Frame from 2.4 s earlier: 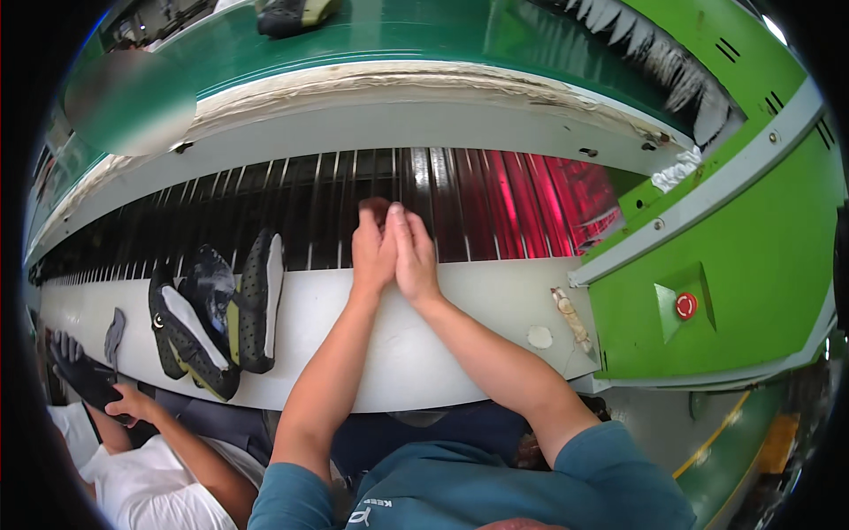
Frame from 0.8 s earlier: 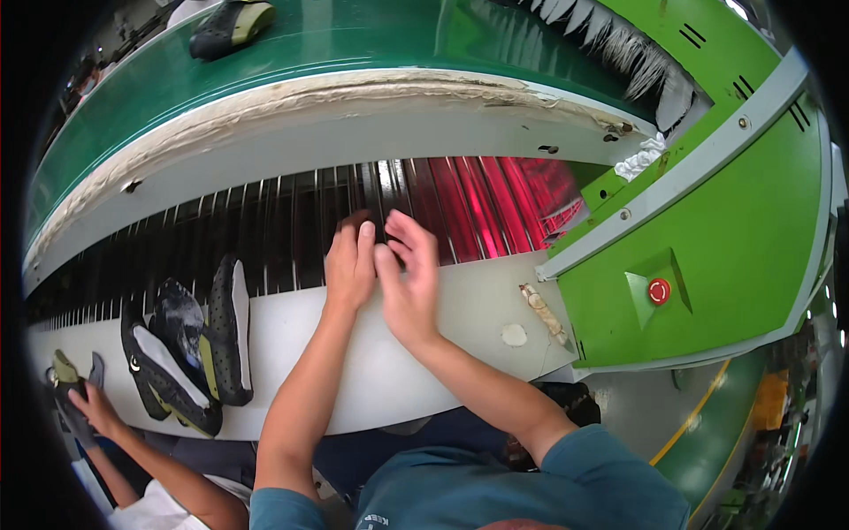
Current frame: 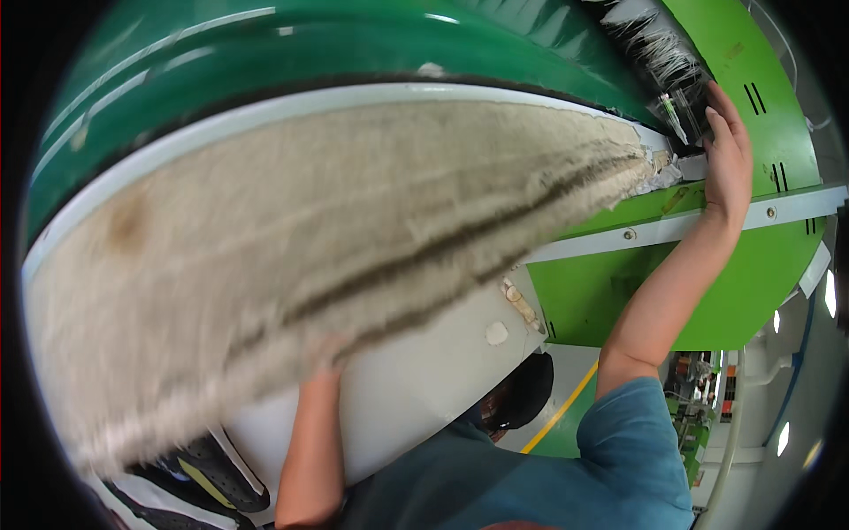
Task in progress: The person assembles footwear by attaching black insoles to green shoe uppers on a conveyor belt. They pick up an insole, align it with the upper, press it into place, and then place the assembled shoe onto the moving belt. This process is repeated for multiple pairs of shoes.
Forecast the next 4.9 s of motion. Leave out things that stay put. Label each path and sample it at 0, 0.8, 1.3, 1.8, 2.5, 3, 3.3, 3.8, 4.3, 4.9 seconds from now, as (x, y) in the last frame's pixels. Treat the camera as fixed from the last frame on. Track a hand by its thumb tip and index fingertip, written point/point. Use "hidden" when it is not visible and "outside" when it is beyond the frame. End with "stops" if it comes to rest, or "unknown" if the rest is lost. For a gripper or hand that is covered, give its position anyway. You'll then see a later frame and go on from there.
black shoe upper on a green last: (223, 470) (223, 470) (223, 470) (223, 470) (223, 470) (229, 451) (314, 509) (300, 522) outside (338, 473)
left hand: (354, 282)/(331, 273) (384, 256)/(362, 237) (170, 519)/(123, 479) unknown
right hand: (712, 105)/(708, 81) (698, 98)/(658, 63) (562, 233)/(550, 183) (347, 259)/(335, 241) (311, 306)/(300, 268) (160, 348)/(172, 270) (185, 373)/(160, 303) (226, 435)/(185, 322) (273, 435)/(221, 389) (266, 341)/(249, 384)

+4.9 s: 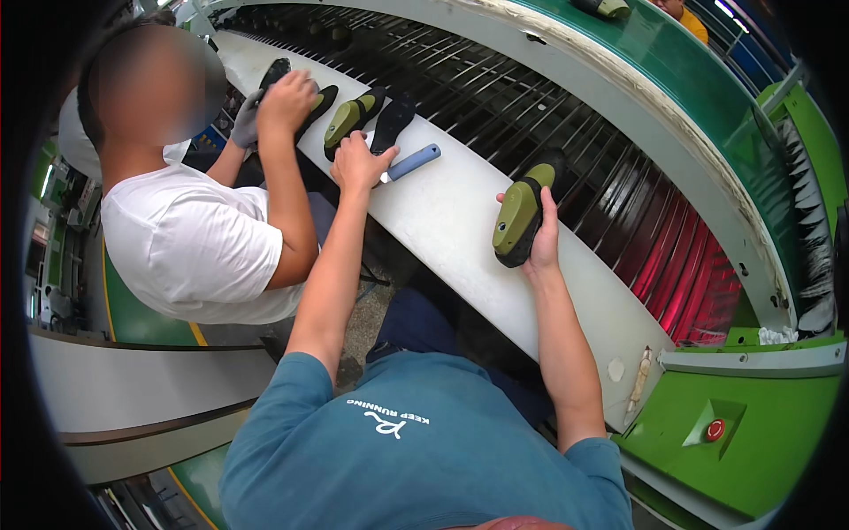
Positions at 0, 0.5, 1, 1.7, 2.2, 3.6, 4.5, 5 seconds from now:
black shoe upper on a green last: (525, 211) (510, 203) (395, 118) (386, 119) stops
left hand: (390, 152)/(363, 142) (395, 207)/(373, 190) (413, 241)/(402, 218) (417, 240)/(405, 216) (526, 238)/(531, 211) (629, 219)/(632, 196) (635, 232)/(637, 205) (633, 231)/(632, 227)
right hand: (548, 188)/(512, 192) (521, 177)/(513, 179) (406, 89)/(410, 112) (403, 127)/(403, 136) (608, 227)/(639, 221) (644, 246)/(658, 233) (638, 248)/(658, 237) (629, 244)/(627, 234)

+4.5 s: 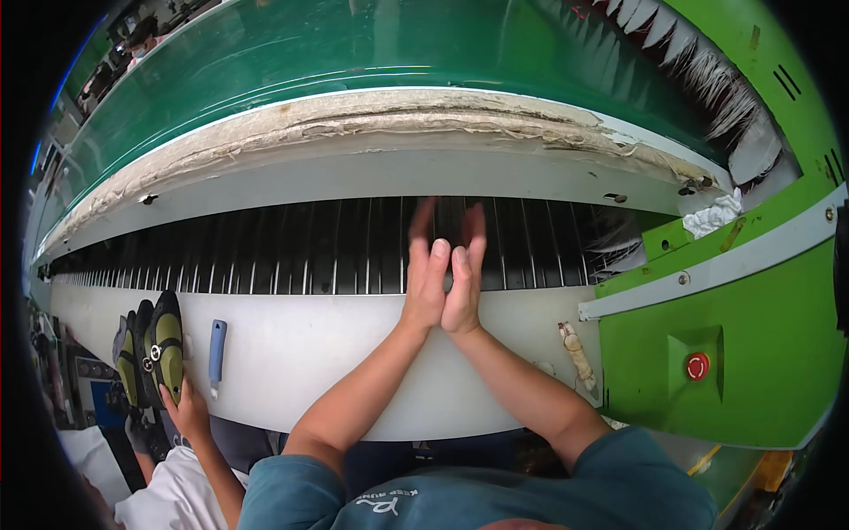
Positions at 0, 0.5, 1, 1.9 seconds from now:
left hand: (438, 245)/(424, 201) (443, 231)/(444, 218) (450, 230)/(447, 219) (451, 232)/(448, 223)
right hand: (459, 254)/(477, 210) (454, 240)/(448, 224) stops

